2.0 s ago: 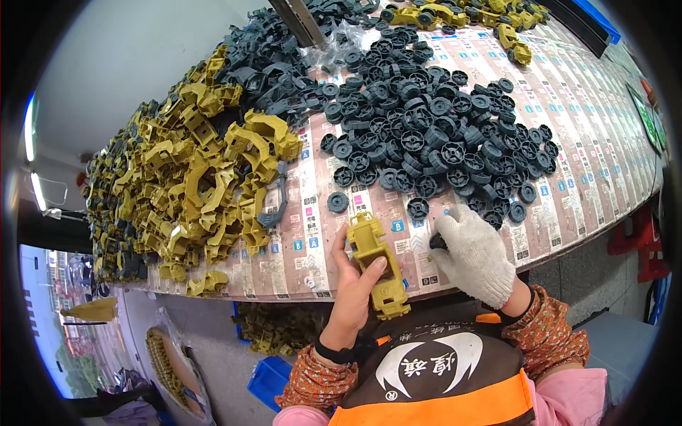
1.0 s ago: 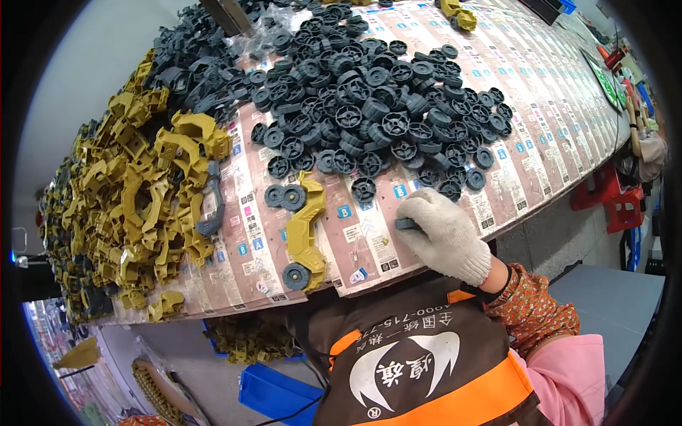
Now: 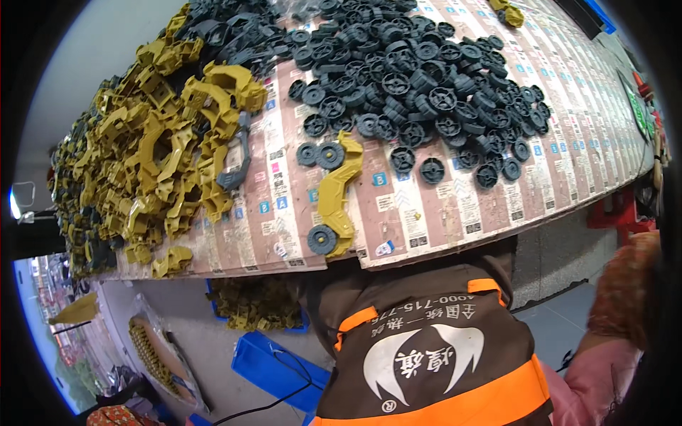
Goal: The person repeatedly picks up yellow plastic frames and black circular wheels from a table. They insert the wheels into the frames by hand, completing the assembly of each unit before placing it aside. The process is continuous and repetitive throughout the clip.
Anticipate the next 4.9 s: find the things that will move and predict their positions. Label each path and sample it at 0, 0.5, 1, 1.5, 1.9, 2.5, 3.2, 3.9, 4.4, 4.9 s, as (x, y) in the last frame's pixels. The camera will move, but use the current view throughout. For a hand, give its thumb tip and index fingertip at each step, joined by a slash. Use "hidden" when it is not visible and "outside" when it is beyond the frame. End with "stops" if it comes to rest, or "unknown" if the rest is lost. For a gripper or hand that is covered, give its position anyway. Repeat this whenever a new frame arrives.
yellow plastic toy car frame: (337, 196) (337, 196) (337, 196) (337, 196) (337, 196) (337, 196) (334, 185) (358, 232) (374, 241) (383, 242)
black plastic wheel: (432, 170) (432, 170) (432, 170) (432, 170) (432, 170) (432, 170) (422, 200) (405, 186) (393, 200) (366, 193)
right hand: (620, 197)/(639, 171) (435, 261)/(420, 248) (428, 269)/(416, 255) (424, 274)/(412, 262) (476, 251)/(463, 231) (464, 183)/(463, 176) (426, 202)/(428, 191) (411, 201)/(403, 174) (401, 216)/(392, 183) (408, 237)/(401, 202)

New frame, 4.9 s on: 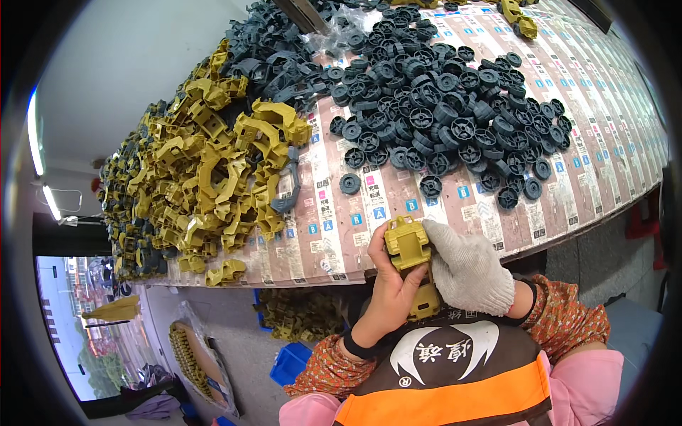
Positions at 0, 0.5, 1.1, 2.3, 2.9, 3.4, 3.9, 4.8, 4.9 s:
yellow plastic toy car frame: (411, 261) (377, 251) (370, 244) (407, 188) (506, 6) (488, 2) (490, 9) stops
yellow plastic toy car frame: (282, 119) (282, 119) (282, 119) (282, 119) (282, 119) (282, 119) (282, 119) (279, 106) (273, 108)
black plastic wheel: (399, 218) (380, 213) (362, 205) hidden hidden hidden hidden hidden hidden
black plastic wheel: (430, 186) (425, 189) (416, 251) hidden hidden hidden hidden hidden hidden
black plastic wheel: hidden hidden hidden hidden hidden hidden hidden (465, 141) (469, 158)
left hand: (425, 265)/(386, 222) (372, 237)/(364, 215) (367, 233)/(360, 217) (436, 202)/(351, 155) (299, 201)/(291, 185) (282, 262)/(282, 255) (282, 259)/(281, 251) (311, 115)/(282, 113) (302, 122)/(287, 121)
right hand: (434, 257)/(429, 226) (440, 187)/(435, 178) (420, 261)/(416, 239) (433, 242)/(434, 171) (502, 13)/(509, 26) (458, 13)/(452, 9) (457, 18)/(455, 11) (471, 149)/(458, 130) (471, 168)/(462, 151)

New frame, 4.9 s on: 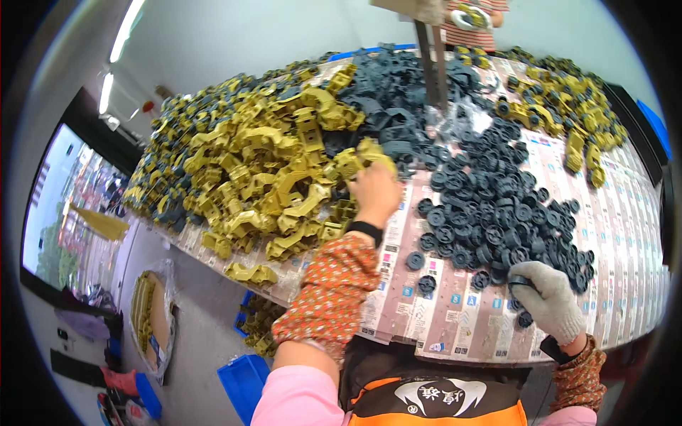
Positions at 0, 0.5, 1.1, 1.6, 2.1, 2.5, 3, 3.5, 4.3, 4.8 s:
yellow plastic toy car frame: (377, 158) (392, 173) (445, 287) (444, 300) (442, 309) (445, 321) (457, 340) (459, 330) (450, 318) (461, 324)
black plastic wheel: (519, 281) (475, 334) (483, 311) (471, 299) (482, 282) (473, 295) (476, 301) (479, 306) (458, 289) hidden
black plastic wheel: hidden hidden hidden hidden (530, 317) (530, 317) (530, 317) (528, 317) (477, 346) hidden
left hand: (392, 182)/(380, 174) (401, 197)/(392, 184) (447, 306)/(451, 286) (458, 293)/(446, 265) (440, 289)/(451, 279) (450, 315)/(442, 286) (460, 344)/(456, 310) (466, 324)/(463, 303) (454, 313)/(444, 296) (469, 334)/(447, 292)
right hand: (517, 289)/(517, 274) (479, 340)/(475, 328) (485, 319)/(483, 302) (473, 307)/(475, 288) (482, 293)/(483, 276) (474, 311)/(479, 286) (477, 340)/(482, 318) (527, 327)/(535, 310) (474, 358)/(479, 336) (478, 366)/(478, 343)

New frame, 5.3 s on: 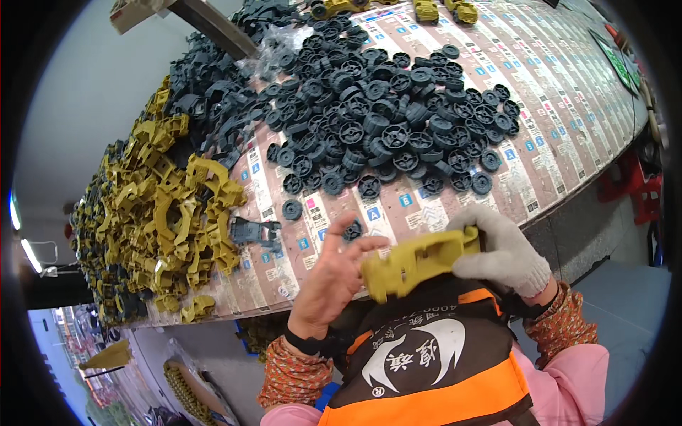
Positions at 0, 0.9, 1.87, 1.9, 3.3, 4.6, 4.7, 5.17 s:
yellow plastic toy car frame: (419, 261) (391, 263) (423, 267) (425, 266) (365, 247) outside outside outside
black plastic wheel: (482, 183) (464, 192) hidden hidden (358, 199) hidden hidden hidden
black plastic wheel: (351, 229) (351, 229) (351, 229) (351, 229) (416, 259) hidden hidden hidden
left hand: (351, 267)/(352, 212) (383, 242)/(385, 222) (438, 270)/(410, 212) (440, 271)/(413, 212) (377, 235)/(318, 201) (241, 242)/(231, 229) (252, 226)/(241, 212) (269, 231)/(238, 217)
right hand: (452, 265)/(447, 230) (469, 211)/(466, 181) (454, 252)/(444, 222) (457, 251)/(446, 223) (432, 277)/(421, 248) outside (410, 9)/(411, 4) (454, 171)/(434, 155)

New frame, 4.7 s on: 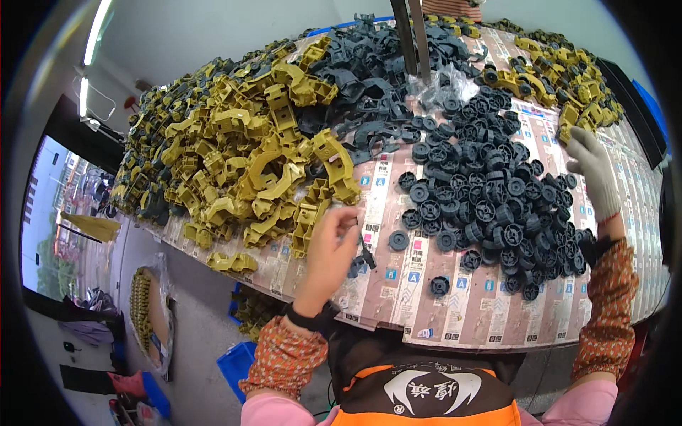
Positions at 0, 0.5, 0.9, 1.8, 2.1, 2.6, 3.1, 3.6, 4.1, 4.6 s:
yellow plastic toy car frame: (337, 165) (337, 165) (337, 165) (339, 146) (348, 136) (316, 251) (400, 297) (415, 313) (418, 316) (422, 338)
black plastic wheel: (399, 241) (399, 241) (399, 241) (399, 241) (399, 241) (416, 258) (438, 282) (449, 291) (449, 294) (437, 283)
dark gray plastic chassis piece: (361, 253) (357, 244) (389, 261) hidden hidden hidden hidden hidden hidden hidden
left hand: (357, 229)/(354, 212) (363, 240)/(343, 211) (385, 260)/(385, 224) (372, 162)/(342, 131) (363, 156)/(322, 119) (284, 237)/(323, 213) (413, 307)/(402, 270) (424, 316)/(418, 285) (430, 324)/(418, 293) (427, 349)/(416, 311)
right hand: (573, 139)/(571, 129) (542, 286)/(538, 268) (422, 321)/(426, 279) (438, 218)/(433, 190) (444, 246)/(443, 241) (411, 260)/(402, 242) (443, 297)/(442, 262) (454, 300)/(453, 270) (451, 314)/(458, 283) (454, 340)/(453, 312)

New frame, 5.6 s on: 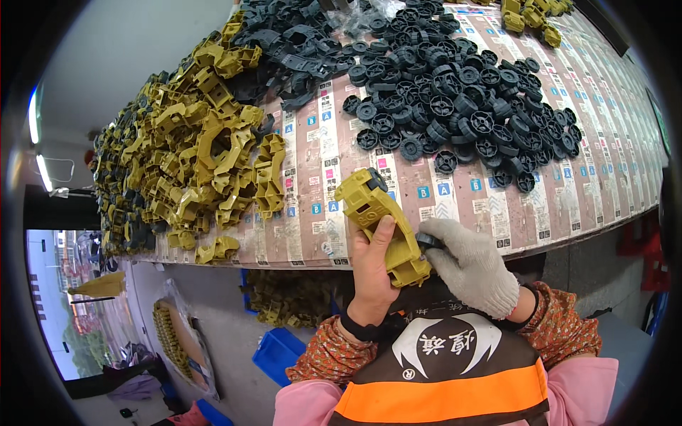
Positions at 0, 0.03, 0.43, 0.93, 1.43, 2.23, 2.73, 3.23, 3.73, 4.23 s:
yellow plastic toy car frame: (384, 227) (384, 227) (398, 230) (446, 262) (441, 203) (457, 224) (466, 232) (477, 239) (457, 230) (448, 221)
black plastic wheel: (377, 180) (377, 180) (398, 175) hidden hidden hidden hidden hidden hidden hidden
black plastic wheel: hidden hidden hidden hidden hidden (505, 190) (498, 201) (486, 196) (474, 191) (461, 186)
black plastic wheel: hidden hidden hidden hidden hidden hidden (528, 183) (528, 183) (526, 183) (521, 195)
left hand: (388, 218)/(378, 202) (389, 218)/(378, 202) (412, 236)/(382, 205) (442, 254)/(431, 199) (431, 192)/(432, 170) (469, 220)/(463, 201) (480, 234)/(457, 194) (482, 253)/(466, 198) (472, 233)/(454, 196) (460, 215)/(453, 200)
right hand: (434, 252)/(427, 229) (434, 252)/(427, 229) (444, 271)/(431, 246) (477, 259)/(467, 217) (549, 169)/(552, 167) (506, 201)/(506, 179) (500, 212)/(497, 186) (506, 245)/(501, 211) (523, 190)/(537, 188) (518, 202)/(522, 191)

